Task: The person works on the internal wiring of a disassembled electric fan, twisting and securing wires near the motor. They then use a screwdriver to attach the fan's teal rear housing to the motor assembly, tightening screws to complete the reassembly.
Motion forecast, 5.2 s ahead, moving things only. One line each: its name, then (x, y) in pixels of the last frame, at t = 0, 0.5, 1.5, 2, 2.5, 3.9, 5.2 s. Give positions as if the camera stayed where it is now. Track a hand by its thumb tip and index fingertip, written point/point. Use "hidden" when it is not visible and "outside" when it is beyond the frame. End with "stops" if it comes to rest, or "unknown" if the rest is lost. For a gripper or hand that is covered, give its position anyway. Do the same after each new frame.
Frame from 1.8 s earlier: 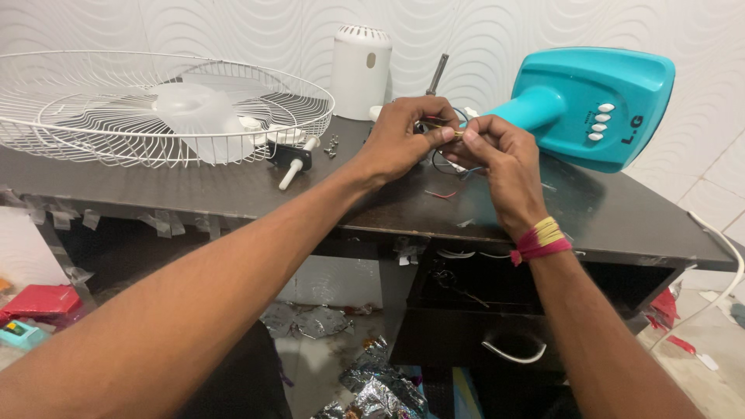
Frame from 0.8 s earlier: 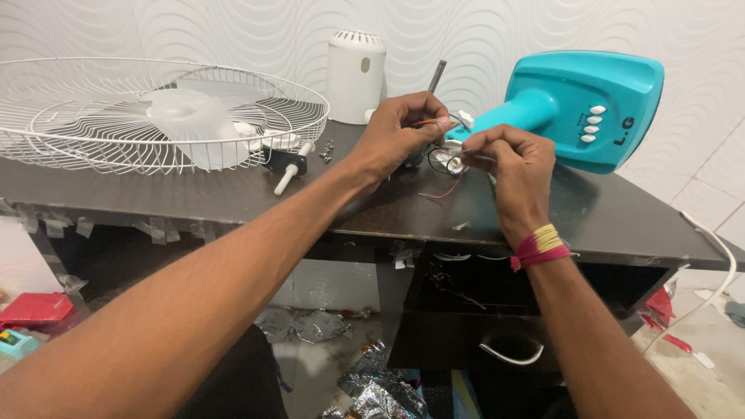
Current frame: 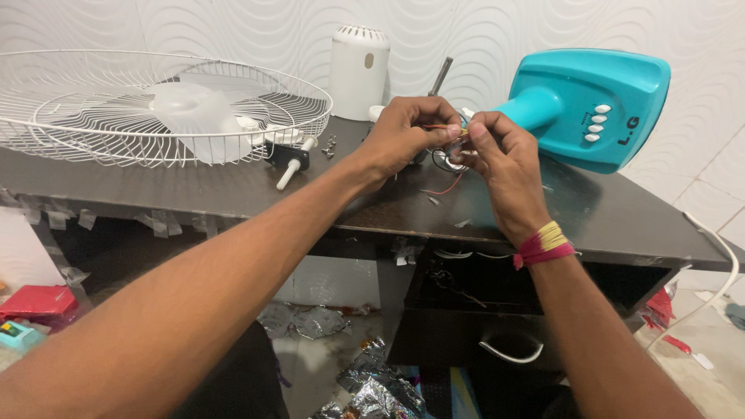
left hand: (458, 132)/(460, 135) (455, 131)/(456, 133) (456, 127)/(454, 130) (450, 119)/(448, 124) (453, 127)/(450, 133) (446, 116)/(445, 124) (457, 133)/(457, 134)
right hand: (477, 122)/(464, 131) (482, 124)/(480, 121) (469, 128)/(461, 130) (484, 122)/(474, 125) (466, 128)/(459, 139) (464, 136)/(462, 128) (478, 125)/(467, 156)

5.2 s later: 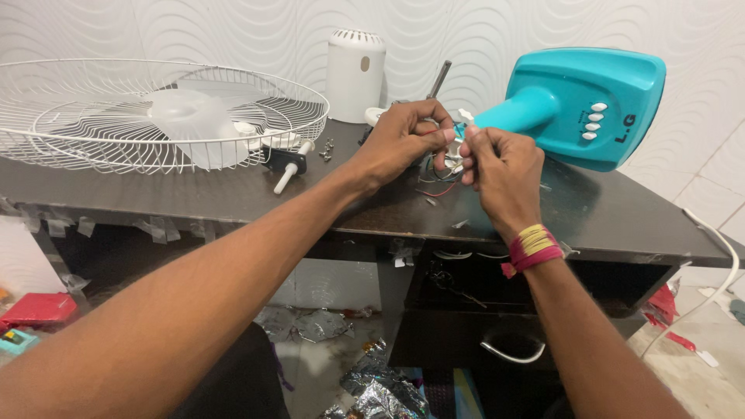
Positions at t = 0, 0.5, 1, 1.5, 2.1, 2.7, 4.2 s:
left hand: (451, 134)/(452, 136) (450, 125)/(450, 129) (451, 128)/(451, 134) (440, 111)/(440, 115) (458, 151)/(446, 110) (455, 157)/(435, 103) (458, 157)/(441, 107)
right hand: (473, 126)/(462, 156) (463, 133)/(472, 123) (472, 128)/(468, 146) (425, 167)/(436, 149) (466, 133)/(465, 141) (484, 134)/(472, 116) (467, 143)/(472, 142)

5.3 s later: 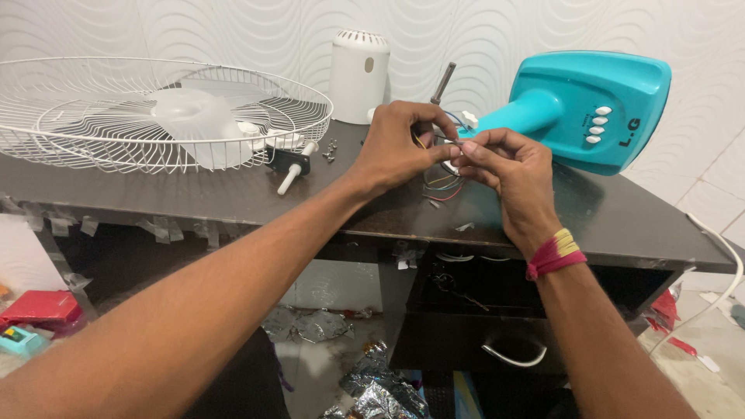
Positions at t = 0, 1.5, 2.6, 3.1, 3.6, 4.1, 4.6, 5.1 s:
bunch of thin coloured wires: (449, 162) (448, 163) (444, 165) (459, 170) (473, 174) (475, 191) (467, 199) (467, 199)
left hand: (452, 151)/(449, 139) (451, 127)/(452, 127) (445, 117)/(443, 125) (454, 127)/(455, 131) (466, 142)/(452, 148) (430, 83)/(431, 94) (391, 106)/(383, 90) (409, 154)/(392, 104)
right hand: (470, 144)/(469, 145) (459, 144)/(459, 150) (475, 147)/(471, 151) (478, 139)/(470, 143) (486, 130)/(474, 145) (564, 111)/(499, 110) (500, 124)/(472, 128) (462, 150)/(459, 143)

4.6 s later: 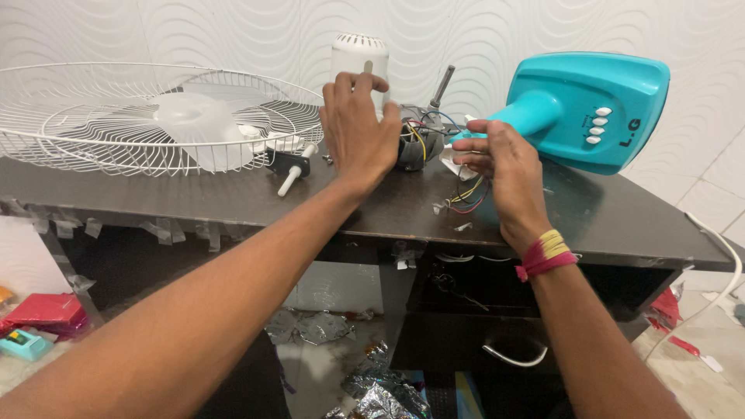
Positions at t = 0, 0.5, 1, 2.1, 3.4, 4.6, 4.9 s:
teal fan base with neck: (574, 111) (574, 111) (574, 111) (574, 111) (574, 111) (551, 118) (554, 119)
grey metal fan motor: (413, 143) (413, 137) (400, 129) (371, 115) stops
bunch of thin coloured wires: (468, 196) (468, 196) (468, 196) (468, 196) (468, 196) (435, 212) (409, 202)
left hand: (389, 107)/(381, 91) (408, 154)/(390, 105) (414, 147)/(381, 128) (389, 138)/(360, 101) (355, 94)/(336, 57) (437, 172)/(405, 134) (435, 171)/(398, 157)
right hand: (497, 123)/(469, 128) (460, 150)/(457, 143) (457, 151)/(453, 146) (459, 152)/(453, 147) (465, 155)/(460, 146) (440, 187)/(428, 155) (507, 144)/(500, 134)

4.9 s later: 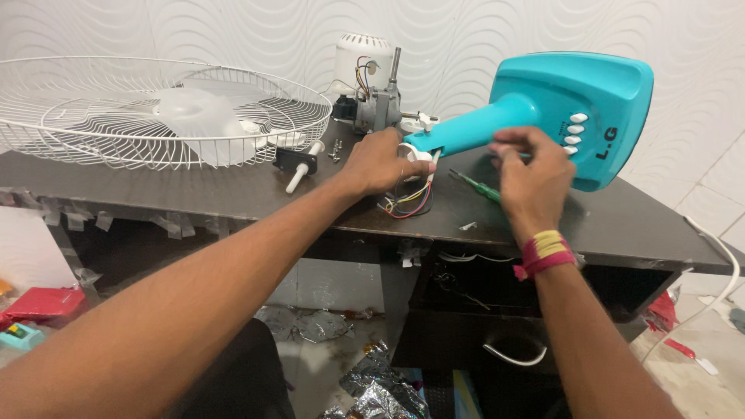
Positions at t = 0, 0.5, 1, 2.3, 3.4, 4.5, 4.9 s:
teal fan base with neck: (552, 118) (560, 121) (550, 117) (538, 90) stops
bunch of thin coloured wires: (407, 200) (396, 194) (394, 201) (386, 192) (380, 198) (377, 204) (375, 206)
green-handled screwdriver: (482, 189) (486, 182) (577, 145) (560, 161) (452, 136) (471, 110) (466, 122)
white wing knob screw: (424, 121) (424, 121) (424, 121) (424, 121) (424, 121) (435, 122) (442, 118)
left hand: (433, 170)/(397, 155) (423, 161)/(397, 119) (415, 165)/(407, 135) (412, 158)/(408, 73) (416, 143)/(415, 90) (422, 165)/(419, 101) (425, 169)/(424, 95)
right hand: (505, 143)/(498, 133) (500, 185)/(510, 187) (554, 148)/(537, 157) (544, 173)/(553, 172) (462, 130)/(444, 154) (463, 114)/(447, 100) (439, 128)/(458, 136)

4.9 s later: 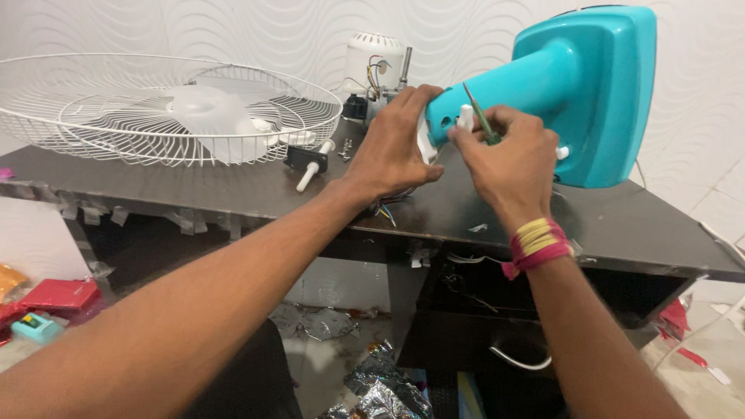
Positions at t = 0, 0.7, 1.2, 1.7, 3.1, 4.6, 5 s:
teal fan base with neck: (566, 93) (566, 95) (568, 99) (574, 101) (580, 101) (578, 101) (583, 107)
bunch of thin coloured wires: (389, 206) (388, 207) (388, 208) (396, 197) (398, 201) stops
green-handled screwdriver: (484, 122) (511, 102) (490, 121) (505, 126) (487, 125) (499, 137) (499, 135)
white wing knob screw: (464, 119) (474, 123) (468, 134) (465, 139) (461, 144) (469, 127) (459, 125)
left hand: (439, 170)/(440, 94) (441, 176)/(445, 96) (444, 183)/(446, 98) (447, 160)/(448, 109) (451, 164)/(447, 110) (451, 141)/(431, 101) (443, 126)/(438, 119)
right hand: (455, 128)/(474, 137) (461, 129)/(479, 114) (463, 113)/(460, 137) (467, 136)/(485, 125) (458, 149)/(470, 140) (455, 136)/(472, 130) (476, 127)/(467, 138)

